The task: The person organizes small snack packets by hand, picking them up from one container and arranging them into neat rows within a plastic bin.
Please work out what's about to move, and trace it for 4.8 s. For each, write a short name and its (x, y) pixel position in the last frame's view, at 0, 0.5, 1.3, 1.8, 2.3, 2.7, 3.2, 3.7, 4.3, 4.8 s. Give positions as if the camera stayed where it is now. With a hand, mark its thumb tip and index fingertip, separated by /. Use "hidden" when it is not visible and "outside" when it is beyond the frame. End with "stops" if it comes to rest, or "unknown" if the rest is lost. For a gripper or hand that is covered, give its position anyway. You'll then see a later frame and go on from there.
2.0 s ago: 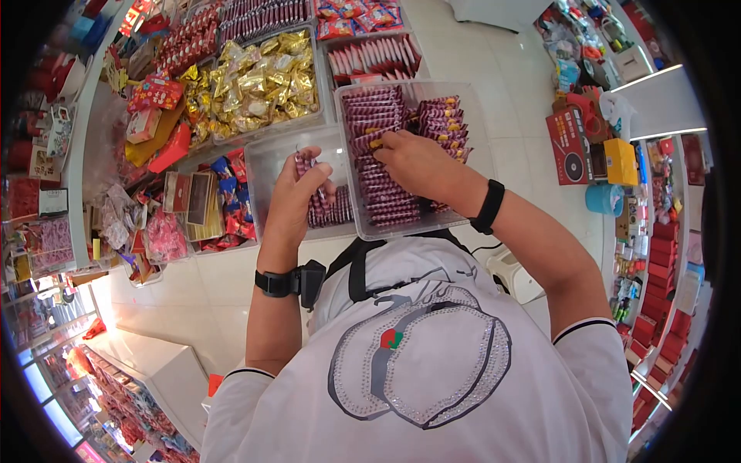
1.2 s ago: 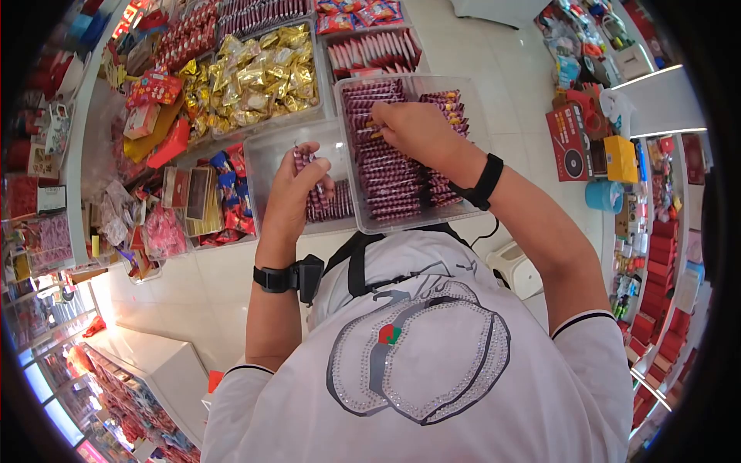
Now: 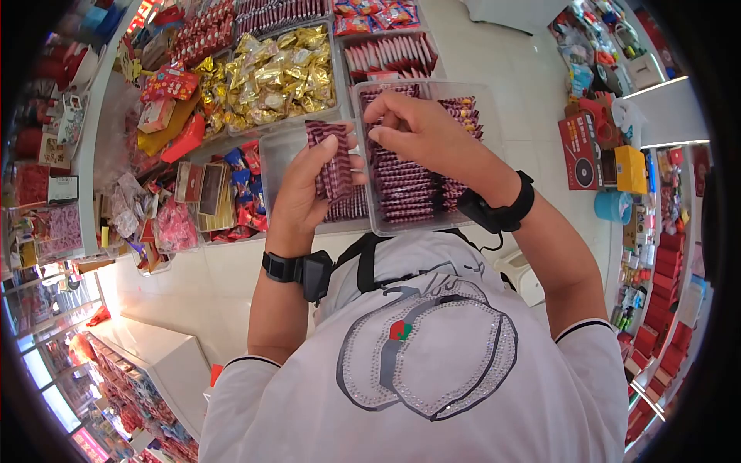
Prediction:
purple Costa snack packet: hidden (369, 152) (387, 154) (399, 146) (411, 184) (400, 140) (393, 141) (396, 143) hidden hidden
purple Costa snack packet: hidden hidden (360, 170) (352, 197) (360, 202) (329, 194) (332, 198) (339, 190) (376, 164) (387, 136)
purple Costa snack packet: (331, 160) (362, 160) (319, 154) (341, 166) (328, 164) (318, 163) (320, 169) (322, 164) (334, 137) (346, 149)
left hand: (328, 136)/(346, 129) (384, 153)/(380, 142) (339, 141)/(342, 137) (367, 150)/(371, 145) (386, 192)/(380, 184) (342, 150)/(338, 148) (343, 159)/(341, 156) (345, 147)/(343, 144) (356, 119)/(357, 119) (369, 148)/(368, 145)
right hand: (375, 134)/(373, 122) (378, 135)/(380, 136) (409, 138)/(397, 129) (429, 130)/(411, 105) (435, 174)/(424, 165) (426, 133)/(426, 126) (417, 136)/(417, 126) (415, 132)/(421, 122) (377, 145)/(383, 145) (401, 123)/(401, 121)

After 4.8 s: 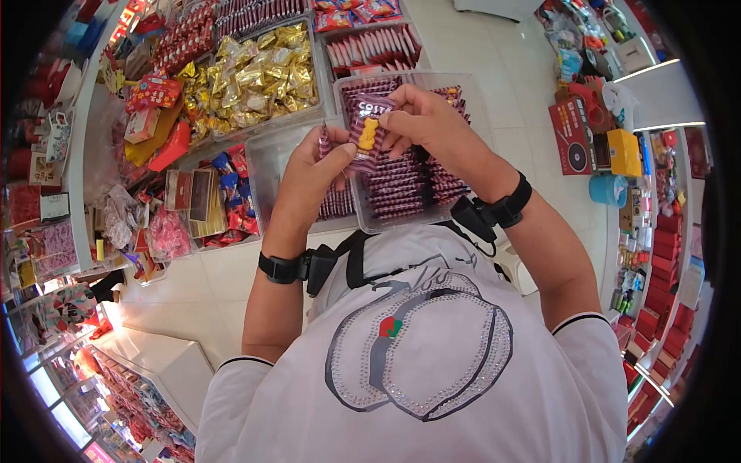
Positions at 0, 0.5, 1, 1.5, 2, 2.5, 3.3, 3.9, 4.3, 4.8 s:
purple Costa snack packet: (368, 132) (385, 138) (380, 138) (375, 141) (375, 142) (380, 143) hidden hidden hidden hidden
purple Costa snack packet: (328, 148) (337, 127) (291, 153) (290, 158) (298, 157) (300, 157) (339, 135) (353, 128) (388, 140) (379, 144)
left hand: (351, 145)/(350, 143) (358, 124)/(354, 121) (303, 135)/(312, 139) (302, 144)/(309, 144) (311, 144)/(318, 145) (292, 131)/(320, 137) (331, 124)/(350, 125) (342, 136)/(342, 129) (387, 138)/(380, 122) (329, 141)/(317, 126)
right hand: (382, 118)/(383, 115) (400, 130)/(399, 124) (396, 131)/(394, 123) (392, 135)/(387, 126) (387, 137)/(384, 127) (397, 114)/(399, 107) (351, 156)/(344, 142) (365, 132)/(356, 138) (396, 133)/(386, 111) (396, 140)/(395, 132)

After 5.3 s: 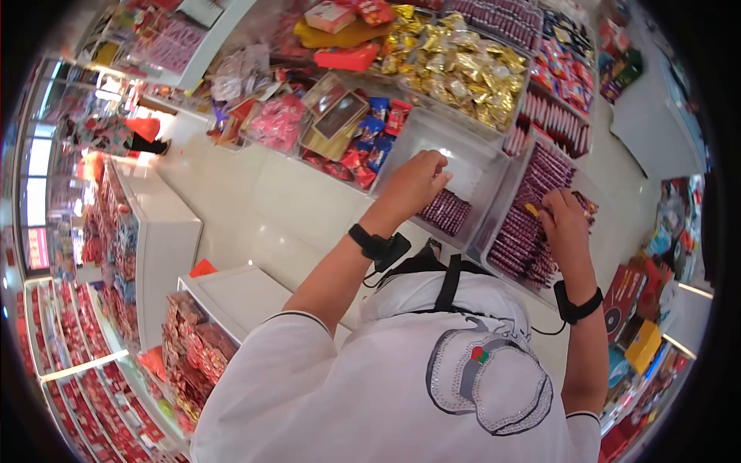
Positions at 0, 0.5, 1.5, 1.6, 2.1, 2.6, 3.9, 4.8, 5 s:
purple Costa snack packet: hidden hidden hidden hidden hidden hidden (557, 214) (568, 246) (559, 220)
purple Costa snack packet: hidden hidden hidden hidden (419, 194) (418, 193) (537, 209) (518, 226) (489, 202)
left hand: (448, 177)/(441, 164) (427, 197)/(426, 184) (424, 196)/(416, 173) (423, 195)/(415, 173) (421, 199)/(413, 181) (417, 199)/(411, 183) (558, 219)/(542, 179) (530, 235)/(523, 222) (504, 209)/(495, 199)
right hand: (543, 214)/(549, 206) (553, 210)/(558, 201) (552, 223)/(558, 216) (552, 225)/(558, 218) (554, 233)/(560, 227) (553, 236)/(560, 230) (556, 236)/(551, 223) (580, 240)/(578, 230) (576, 229)/(579, 223)

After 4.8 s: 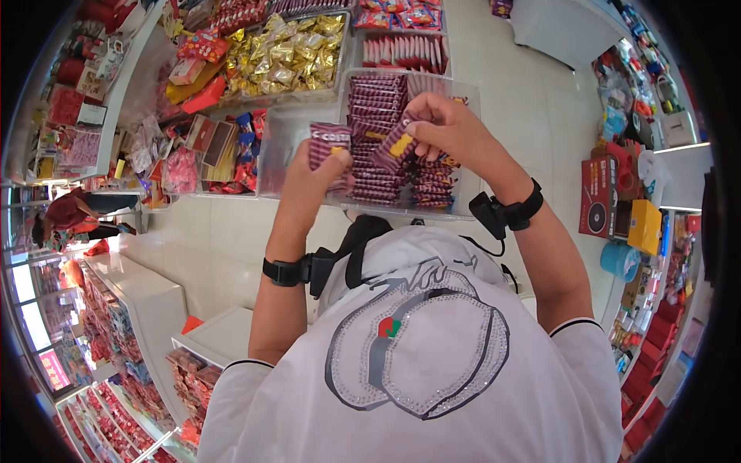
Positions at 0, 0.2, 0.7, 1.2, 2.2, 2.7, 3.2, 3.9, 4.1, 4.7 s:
purple Costa snack packet: (401, 142) (380, 125) (369, 137) (369, 138) hidden hidden hidden hidden hidden hidden
purple Costa snack packet: hidden hidden hidden hidden (359, 157) (358, 172) (372, 136) (369, 146) stops
purple Costa snack packet: (330, 153) (293, 148) (290, 147) (298, 149) (326, 146) (329, 139) (290, 147) (294, 151) (293, 153) (300, 158)
left hand: (343, 153)/(341, 147) (305, 145)/(304, 143) (301, 143)/(300, 141) (307, 146)/(307, 144) (340, 148)/(334, 136) (342, 143)/(336, 133) (301, 142)/(301, 139) (302, 146)/(305, 147) stops
right hand: (408, 128)/(408, 122) (404, 122)/(410, 115) (393, 136)/(397, 129) (392, 137)/(398, 124) (365, 131)/(359, 124) (373, 154)/(366, 147) (400, 132)/(403, 126) (386, 147)/(386, 134) (385, 140)/(386, 129) (387, 138)/(391, 122)

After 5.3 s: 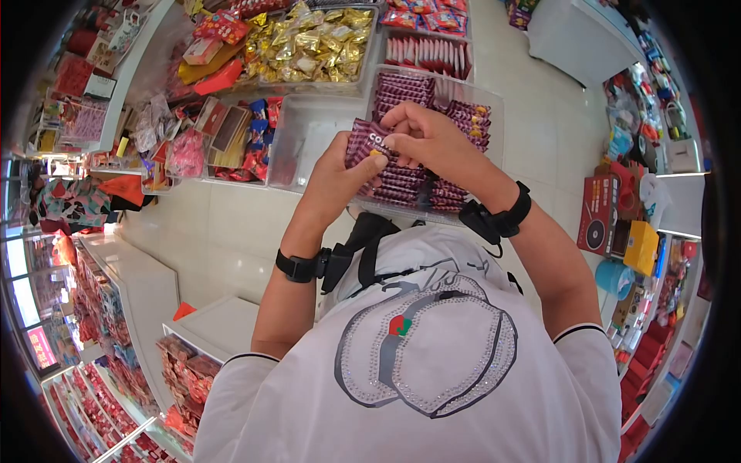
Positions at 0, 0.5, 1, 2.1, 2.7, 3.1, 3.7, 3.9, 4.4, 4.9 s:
purple Costa snack packet: (374, 156) (388, 167) (388, 174) (392, 149) (392, 147) (394, 150) (394, 150) (394, 150) (394, 150) hidden
purple Costa snack packet: (360, 148) (364, 147) (337, 139) (311, 156) (321, 150) (346, 141) (387, 141) (394, 139) (396, 120) (390, 131)
left hand: (381, 157)/(373, 145) (378, 163)/(369, 141) (346, 146)/(341, 139) (314, 151)/(319, 148) (320, 148)/(325, 141) (346, 140)/(345, 127) (363, 140)/(374, 120) (390, 141)/(394, 112) (380, 135)/(379, 134) (370, 140)/(374, 131)
right hand: (389, 140)/(386, 128) (405, 158)/(401, 145) (411, 170)/(414, 166) (413, 149)/(417, 136) (413, 147)/(423, 131) (425, 133)/(427, 118) (410, 115)/(399, 113) (408, 118)/(394, 122) (436, 101)/(419, 99) (417, 119)/(407, 111)

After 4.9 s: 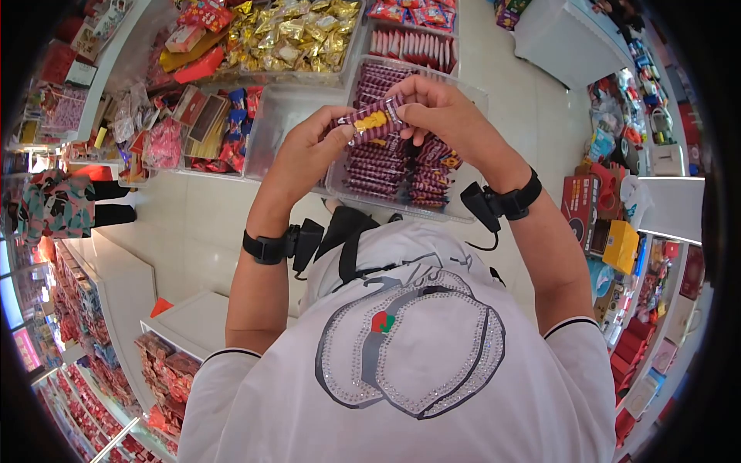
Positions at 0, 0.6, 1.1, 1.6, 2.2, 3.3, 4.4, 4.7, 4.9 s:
purple Costa snack packet: (372, 122) (356, 82) (376, 149) stops
bunch of purple Costa snack packets: hidden hidden hidden hidden hidden hidden (320, 165) (295, 132) (308, 108)
left hand: (351, 129)/(355, 121) (355, 104)/(359, 103) (312, 131)/(316, 128) (309, 138)/(312, 135) (361, 151)/(362, 137) (315, 151)/(302, 144) (312, 170)/(309, 163) (300, 129)/(287, 125) (305, 99)/(303, 91)
right hand: (401, 110)/(390, 102) (366, 105)/(375, 104) (392, 149)/(394, 139) (399, 142)/(397, 132) (423, 133)/(426, 131) (459, 141)/(453, 140) (424, 123)/(423, 121) (428, 116)/(427, 110) (401, 109)/(398, 100)

